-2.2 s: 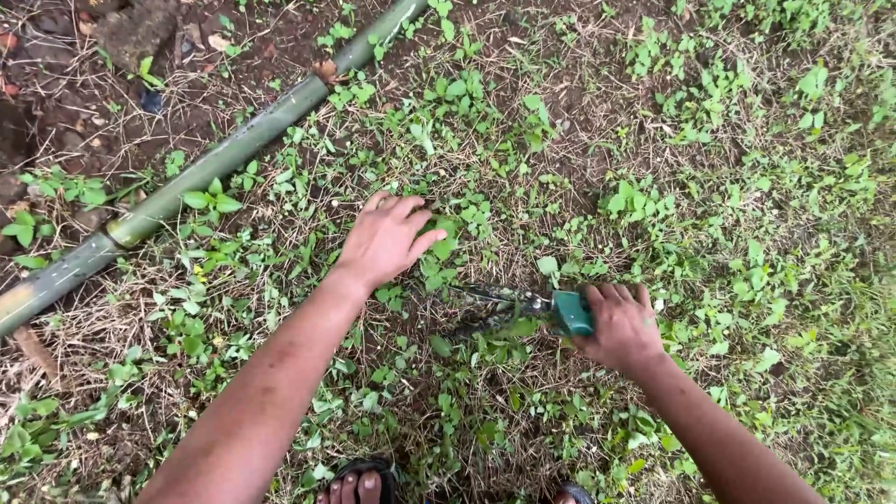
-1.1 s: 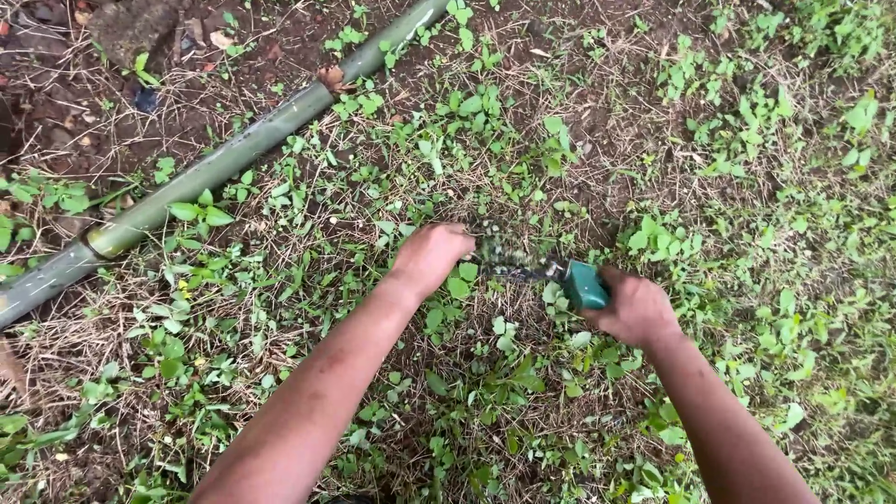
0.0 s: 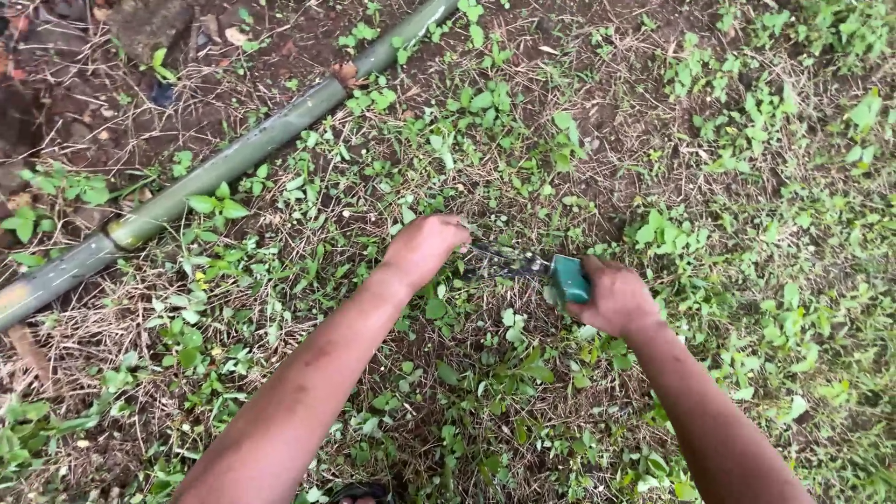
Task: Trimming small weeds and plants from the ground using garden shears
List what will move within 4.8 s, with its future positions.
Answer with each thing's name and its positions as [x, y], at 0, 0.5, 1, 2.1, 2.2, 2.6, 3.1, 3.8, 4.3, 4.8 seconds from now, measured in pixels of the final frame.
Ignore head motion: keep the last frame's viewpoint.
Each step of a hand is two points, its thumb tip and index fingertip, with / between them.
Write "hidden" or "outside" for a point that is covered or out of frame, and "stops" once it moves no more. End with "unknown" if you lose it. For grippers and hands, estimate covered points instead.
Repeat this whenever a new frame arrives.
green-handled garden shears: [546, 270] [524, 287] [657, 330] [745, 369] [761, 354] [756, 356] [690, 292] [611, 216] [591, 206] [590, 196]
left hand: [458, 252]/[468, 248] [475, 237]/[453, 233] [494, 313]/[499, 238] [569, 296]/[565, 291] [606, 299]/[594, 297] [579, 291]/[574, 286] [629, 160]/[622, 149] [556, 155]/[568, 153] [542, 154]/[563, 153] [548, 162]/[563, 152]
right hand: [560, 303]/[584, 278] [554, 310]/[571, 292] [679, 384]/[701, 363] [790, 398]/[793, 372] [801, 391]/[807, 363] [794, 399]/[802, 368] [710, 332]/[727, 321] [619, 246]/[637, 247] [590, 234]/[613, 228] [595, 221]/[614, 215]

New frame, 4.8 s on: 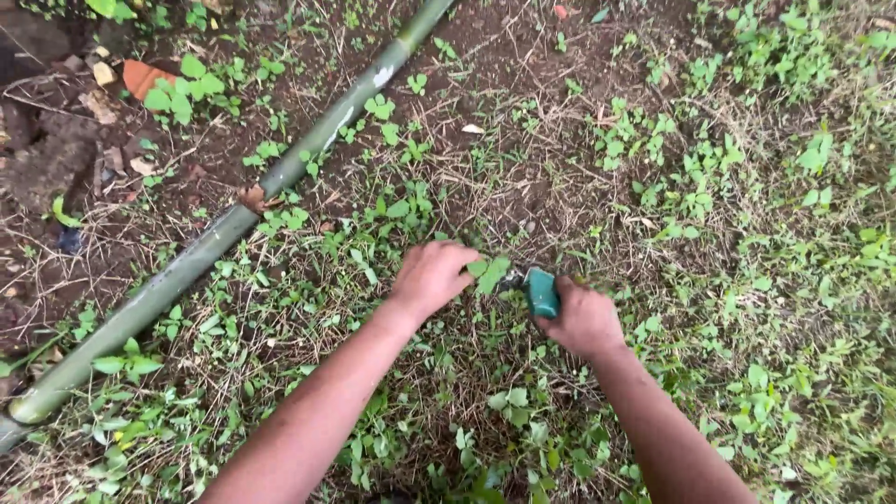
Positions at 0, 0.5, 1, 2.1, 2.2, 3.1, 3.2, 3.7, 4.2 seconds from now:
green-handled garden shears: [529, 286] [594, 261] [490, 219] [485, 238] [455, 243] [440, 252] [421, 263] [575, 270] [522, 291]
left hand: [467, 278]/[482, 263] [420, 238]/[411, 176] [396, 209]/[408, 209] [342, 263]/[357, 249] [345, 258]/[360, 246] [310, 236]/[331, 205] [319, 236]/[333, 209] [422, 317]/[421, 236] [420, 290]/[436, 287]
right hand: [536, 315]/[557, 303] [618, 296]/[636, 284] [510, 255]/[530, 233] [507, 264]/[526, 241] [479, 271]/[499, 246] [478, 282]/[487, 250] [460, 288]/[473, 265] [590, 314]/[614, 299] [552, 331]/[566, 301]

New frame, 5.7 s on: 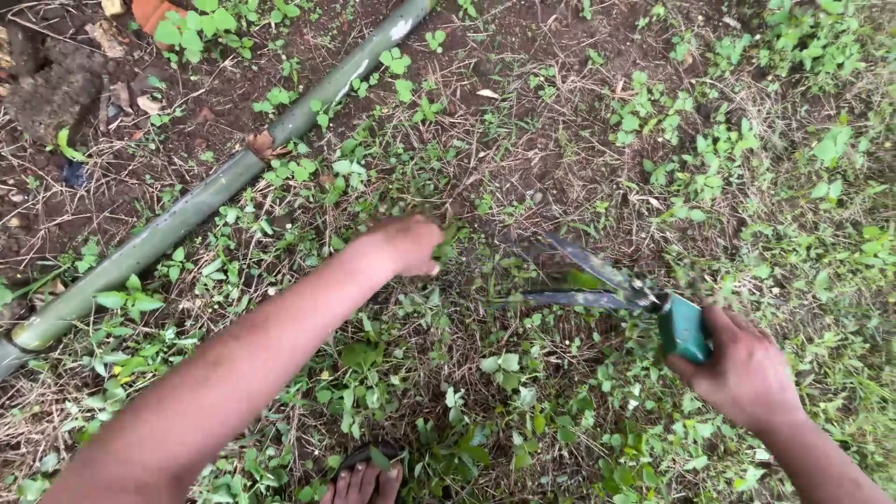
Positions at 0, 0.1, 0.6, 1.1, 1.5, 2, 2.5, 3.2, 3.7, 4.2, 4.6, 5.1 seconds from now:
green-handled garden shears: [655, 304] [692, 332] [706, 395] [667, 346] [645, 324] [639, 323] [603, 355] [601, 365] [567, 359] [530, 359] [642, 380] [714, 339]
left hand: [433, 274]/[433, 265] [427, 277]/[418, 287] [643, 279]/[629, 293] [605, 301]/[605, 319] [621, 307]/[617, 324] [623, 302]/[614, 319] [612, 286]/[620, 255] [532, 356]/[532, 370] [506, 377]/[525, 379] [529, 324]/[545, 321] [538, 279]/[534, 245] [580, 313]/[586, 266]
right hand: [670, 355]/[697, 334] [706, 387]/[736, 370] [704, 434]/[729, 435] [693, 396]/[709, 372] [674, 365]/[689, 344] [670, 361]/[681, 342] [637, 393]/[652, 374] [617, 412]/[642, 388] [588, 393]/[605, 371] [566, 385]/[576, 361] [657, 429]/[684, 383] [719, 380]/[753, 369]

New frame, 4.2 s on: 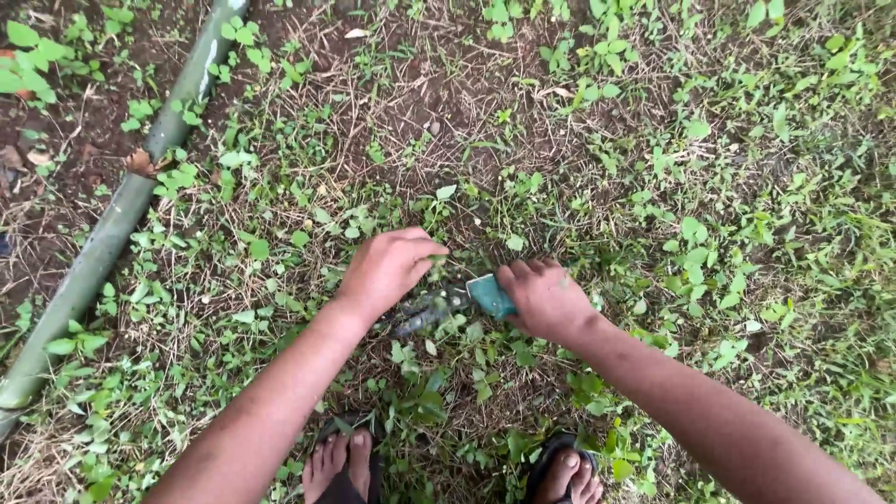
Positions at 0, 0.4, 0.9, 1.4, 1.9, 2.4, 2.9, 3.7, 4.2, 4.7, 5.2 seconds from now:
green-handled garden shears: [465, 297] [588, 290] [664, 228] [635, 228] [575, 211] [618, 214] [809, 302] [716, 323] [710, 299] [699, 291] [768, 295]
left hand: [426, 263]/[445, 255] [423, 214]/[416, 179] [483, 238]/[480, 186] [526, 210]/[536, 203] [528, 199]/[529, 213] [490, 178]/[514, 146] [601, 280]/[625, 239] [683, 274]/[684, 288] [684, 280]/[688, 293] [703, 260]/[711, 275] [614, 230]/[631, 207]
right hand: [507, 314]/[512, 288] [609, 336]/[631, 282] [676, 270]/[711, 248] [648, 271]/[674, 244] [599, 251]/[620, 225] [636, 258]/[670, 228] [767, 352]/[798, 352] [718, 364]/[751, 350] [714, 342]/[743, 329] [701, 332]/[727, 315] [758, 346]/[797, 337]

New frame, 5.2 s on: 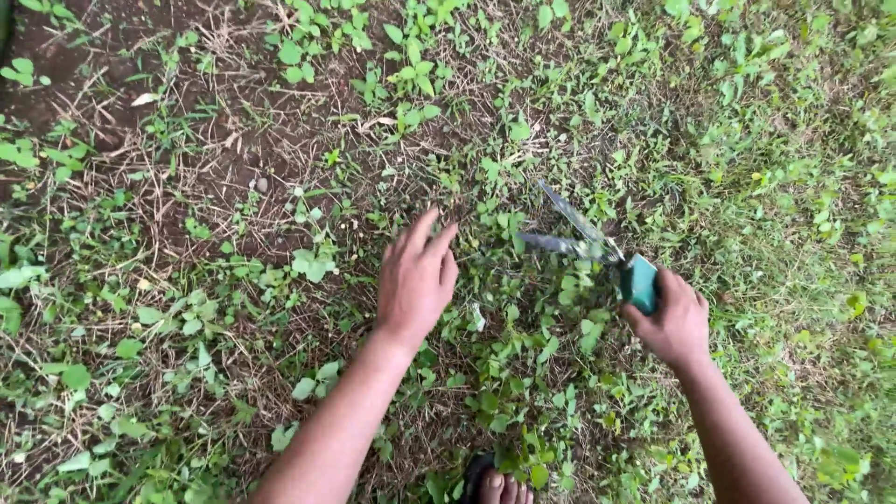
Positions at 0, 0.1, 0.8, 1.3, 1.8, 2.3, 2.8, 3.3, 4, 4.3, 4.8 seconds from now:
green-handled garden shears: [619, 262] [632, 283] [549, 284] [542, 275] [489, 282] [571, 305] [519, 302] [540, 292] [592, 262] [552, 249] [520, 241]
left hand: [445, 255]/[454, 227] [472, 296]/[458, 259] [457, 292]/[466, 288] [457, 279]/[467, 274] [429, 249]/[430, 238] [445, 315]/[450, 317] [437, 289]/[446, 294] [438, 252]/[438, 222] [484, 230]/[486, 247] [494, 226]/[497, 246] [494, 224]/[503, 236]
right hand: [623, 311]/[651, 293] [634, 333]/[661, 312] [581, 322]/[588, 297] [576, 310]/[583, 283] [520, 310]/[528, 278] [595, 347]/[608, 321] [551, 336]/[557, 308] [556, 338]/[573, 313] [599, 305]/[616, 289] [567, 288]/[583, 273] [543, 279]/[555, 255]

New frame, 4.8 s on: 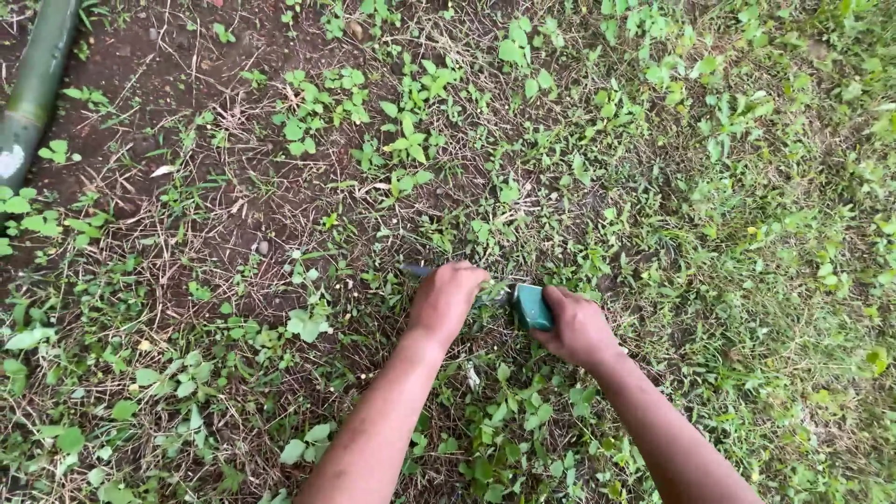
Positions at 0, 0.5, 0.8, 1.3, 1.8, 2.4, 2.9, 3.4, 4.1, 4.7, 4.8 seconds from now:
green-handled garden shears: [512, 297] [596, 324] [663, 387] [576, 405] [538, 393] [531, 363] [609, 334] [600, 265] [604, 303] [538, 286] [522, 272]
left hand: [479, 286]/[489, 297] [424, 314]/[420, 277] [504, 462]/[515, 375] [502, 392]/[489, 419] [495, 394]/[494, 425] [397, 296]/[425, 304] [380, 348]/[385, 346] [507, 333]/[494, 343] [459, 229]/[494, 171] [457, 203]/[461, 224] [462, 199]/[464, 220]
right hand: [537, 336]/[548, 311] [610, 373]/[632, 339] [666, 434]/[699, 428] [594, 458]/[607, 414] [559, 437]/[571, 410] [549, 411]/[569, 390] [643, 376]/[649, 325] [623, 304]/[633, 265] [610, 342]/[642, 319] [540, 325]/[565, 310] [529, 313]/[551, 297]

